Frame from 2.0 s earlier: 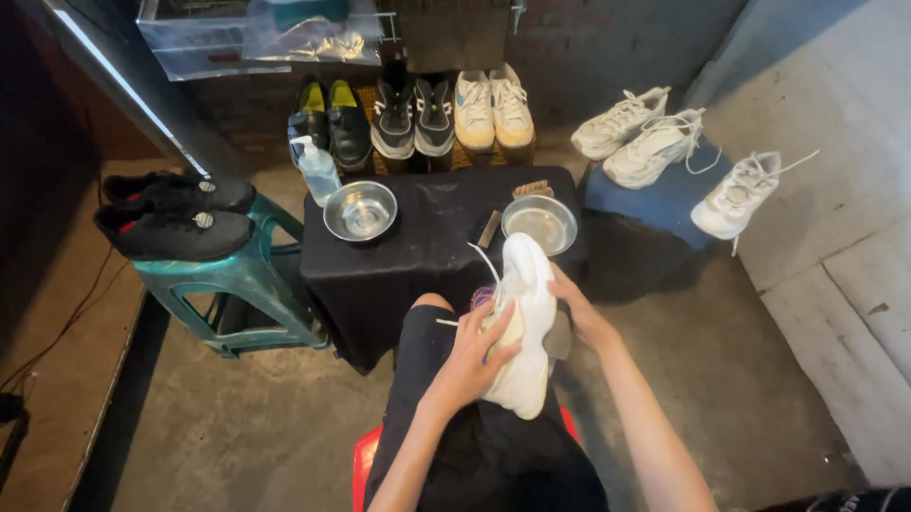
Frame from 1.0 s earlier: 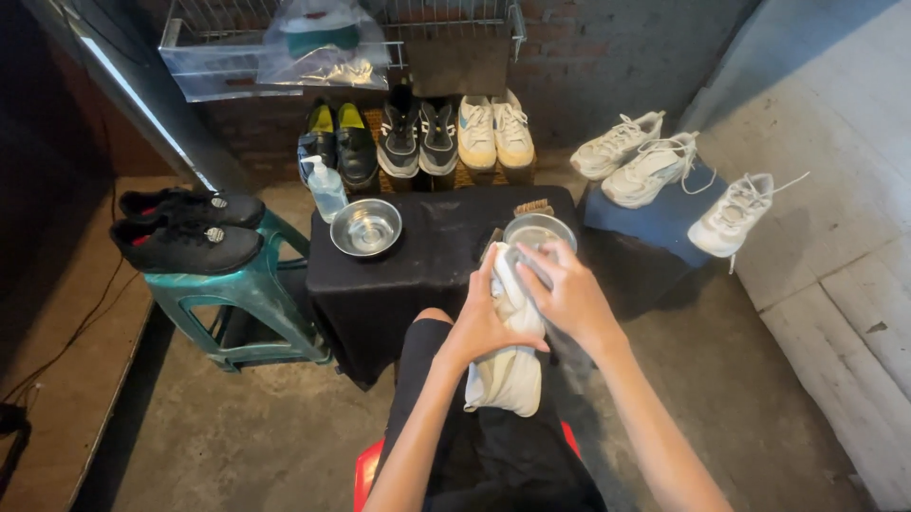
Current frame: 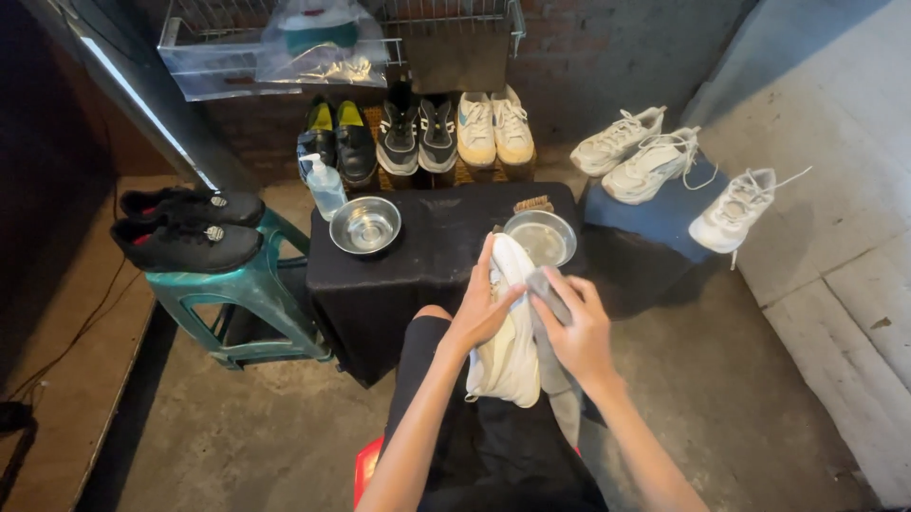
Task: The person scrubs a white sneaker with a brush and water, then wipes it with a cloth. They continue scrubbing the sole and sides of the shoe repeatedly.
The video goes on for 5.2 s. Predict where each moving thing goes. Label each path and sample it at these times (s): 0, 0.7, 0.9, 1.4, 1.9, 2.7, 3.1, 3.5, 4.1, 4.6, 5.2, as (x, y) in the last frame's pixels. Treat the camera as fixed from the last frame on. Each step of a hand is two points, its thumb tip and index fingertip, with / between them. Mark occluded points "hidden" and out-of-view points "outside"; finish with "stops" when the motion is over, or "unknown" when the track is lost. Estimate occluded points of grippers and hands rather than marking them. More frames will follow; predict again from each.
gray cloth: (555, 348) (555, 361) (545, 376) (562, 397) (563, 414) (553, 402) (556, 427) (552, 387) (545, 386) (553, 356) (556, 361)
left hand: (529, 281)/(491, 229) (501, 266)/(477, 228) (501, 268)/(469, 233) (518, 286)/(470, 237) (513, 282)/(463, 236) (527, 278)/(473, 234) (512, 279)/(464, 236) (511, 273)/(464, 233) (506, 271)/(473, 232) (515, 270)/(484, 231) (516, 277)/(491, 236)
right hand: (533, 297)/(545, 271) (528, 295)/(530, 268) (516, 325)/(513, 297) (540, 331)/(543, 296) (533, 357)/(529, 323) (519, 329)/(522, 301) (532, 413)/(524, 386) (520, 350)/(514, 327) (518, 330)/(513, 304) (532, 288)/(529, 265) (535, 323)/(533, 302)

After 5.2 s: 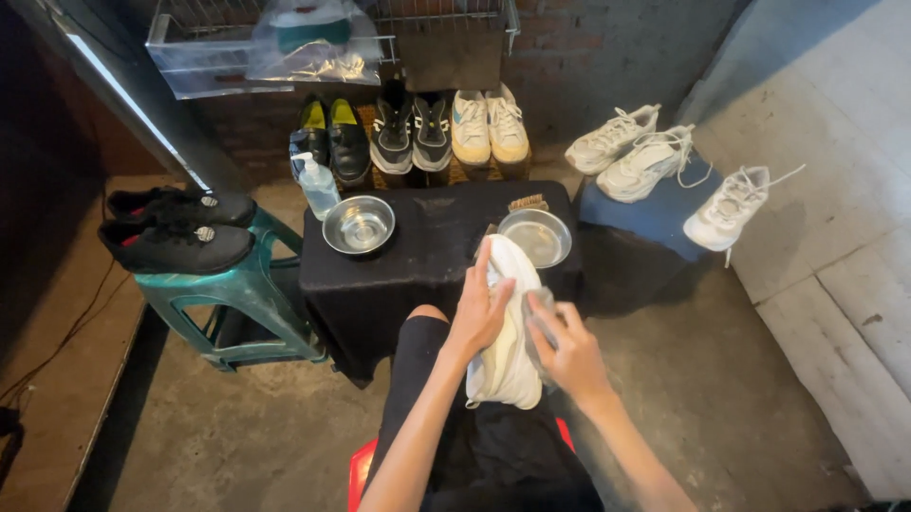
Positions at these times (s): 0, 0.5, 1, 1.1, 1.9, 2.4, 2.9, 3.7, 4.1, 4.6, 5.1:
white sneaker: (508, 323) (497, 318) (494, 318) (497, 319) (501, 317) (488, 315) (468, 324) (490, 343) (485, 357) (486, 334) (490, 332)
gray cloth: (552, 363) (541, 420) (565, 401) (559, 421) (542, 422) (549, 399) (531, 449) stops
dark scrub brush: (488, 232) (488, 232) (488, 232) (488, 232) (488, 232) (488, 232) (488, 232) (488, 232) (488, 232) (488, 232) (525, 218)
left hand: (512, 278)/(487, 236) (512, 292)/(460, 238) (509, 289)/(458, 237) (511, 289)/(458, 239) (512, 281)/(459, 236) (499, 280)/(450, 237) (468, 288)/(427, 249) (473, 288)/(469, 253) (477, 305)/(470, 268) (467, 287)/(460, 252) (474, 285)/(468, 251)
right hand: (531, 324)/(529, 303) (533, 424)/(521, 403) (522, 405)/(521, 374) (529, 428)/(525, 396) (541, 437)/(526, 411) (518, 410)/(504, 381) (422, 494)/(425, 507) (498, 355)/(495, 324) (489, 272)/(506, 240) (473, 275)/(478, 228) (500, 239)/(523, 202)

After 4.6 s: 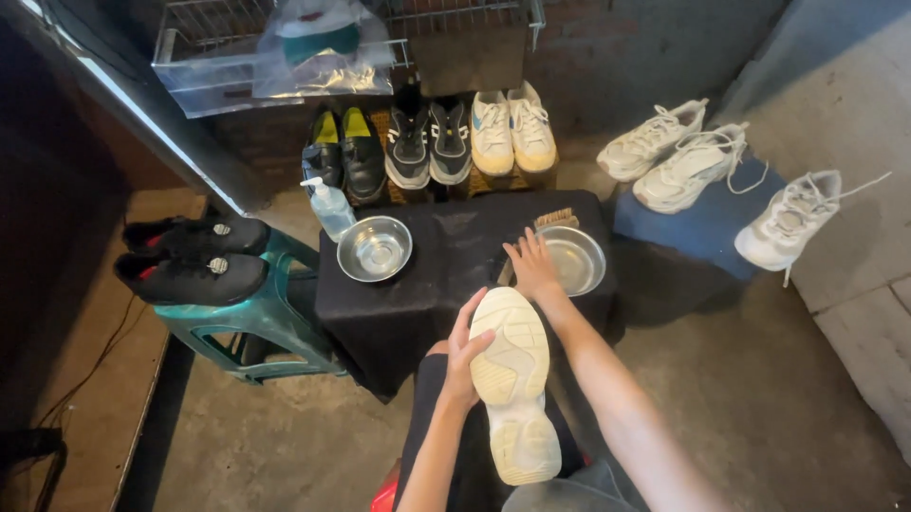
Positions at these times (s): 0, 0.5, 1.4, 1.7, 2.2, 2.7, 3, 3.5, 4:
white sneaker: (514, 384) (519, 381) (532, 378) (535, 378) (541, 384) (546, 389) (551, 396) stops
dark scrub brush: (507, 272) (556, 259) (580, 244) (575, 260) (582, 266) (619, 346) (614, 419) (549, 447) (550, 449)
left hand: (492, 333)/(484, 289) (500, 331)/(493, 287) (518, 331)/(507, 286) (528, 341)/(511, 287) (548, 368)/(511, 286) (558, 385)/(520, 292) (570, 394)/(536, 299) (570, 387)/(538, 302) (574, 387)/(543, 301)
right hand: (499, 296)/(504, 245) (527, 261)/(552, 218) (555, 249)/(593, 215) (555, 267)/(586, 231) (557, 265)/(591, 237) (590, 308)/(631, 268) (574, 341)/(621, 299) (525, 373)/(565, 329) (526, 371)/(569, 328)

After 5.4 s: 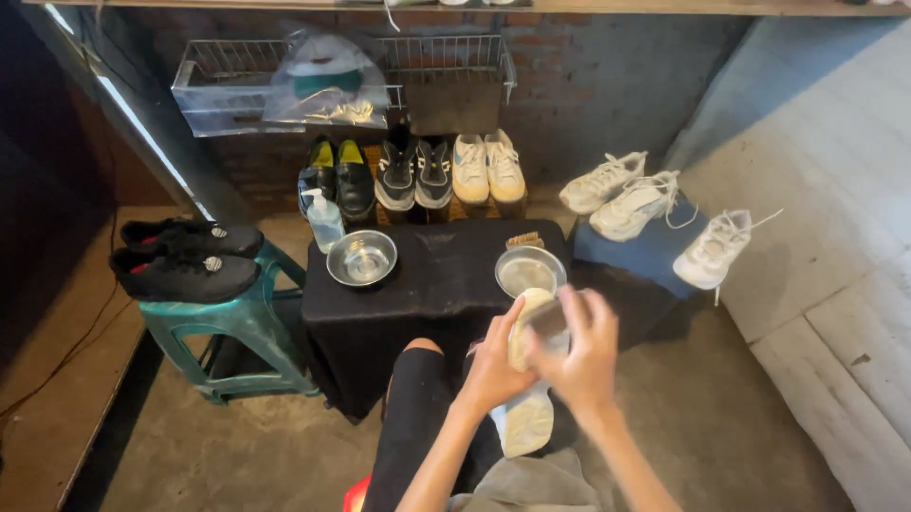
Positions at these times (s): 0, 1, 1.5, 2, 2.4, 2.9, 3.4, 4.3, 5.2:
dark scrub brush: (547, 319) (573, 318) (543, 341) (565, 328) (547, 332) (530, 328) (556, 294) (529, 296) (516, 318)
right hand: (527, 332)/(562, 292) (554, 326)/(584, 296) (525, 359)/(556, 314) (543, 336)/(582, 303) (525, 348)/(561, 306) (505, 343)/(539, 297) (533, 301)/(569, 272) (512, 312)/(523, 261) (502, 347)/(503, 279)

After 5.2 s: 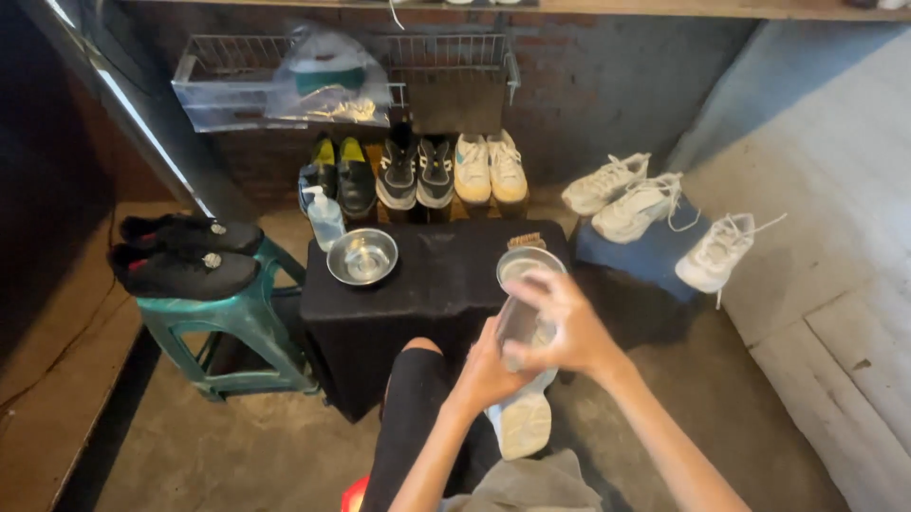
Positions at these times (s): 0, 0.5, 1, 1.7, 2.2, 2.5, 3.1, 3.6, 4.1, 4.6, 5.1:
dark scrub brush: (518, 324) (549, 281) (541, 296) (562, 293) (560, 295) (564, 305) (564, 286) (547, 281) (530, 287) (537, 326) (555, 311)
right hand: (503, 354)/(506, 285) (534, 295)/(552, 258) (521, 318)/(531, 269) (543, 298)/(568, 275) (540, 302)/(563, 277) (544, 309)/(569, 284) (542, 287)/(568, 277) (525, 290)/(545, 270) (508, 302)/(528, 272) (512, 336)/(539, 293) (535, 322)/(562, 282)

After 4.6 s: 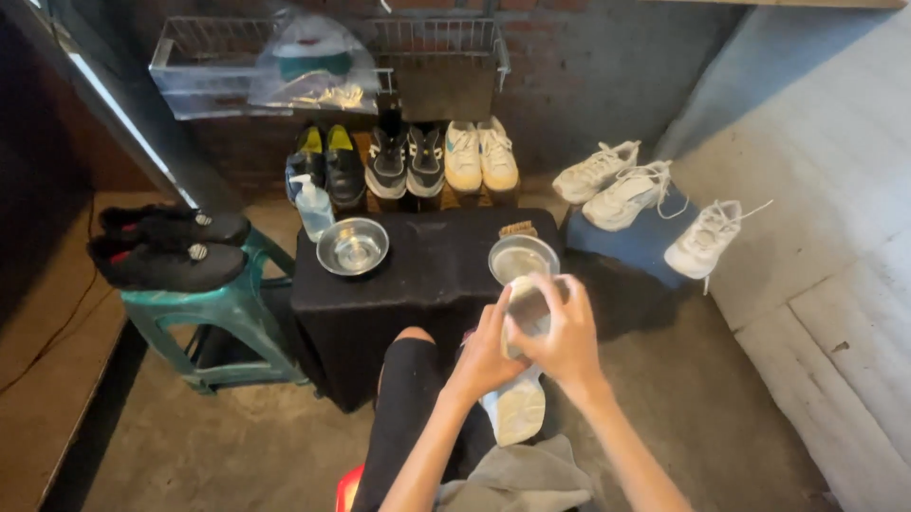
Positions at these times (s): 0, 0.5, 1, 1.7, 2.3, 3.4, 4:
dark scrub brush: (531, 310) (548, 295) (539, 292) (526, 326) (521, 332) (539, 285) (560, 284)
right hand: (505, 321)/(532, 277) (529, 306)/(556, 266) (520, 308)/(535, 255) (503, 360)/(507, 292) (504, 374)/(496, 305) (520, 301)/(536, 248) (542, 292)/(567, 259)

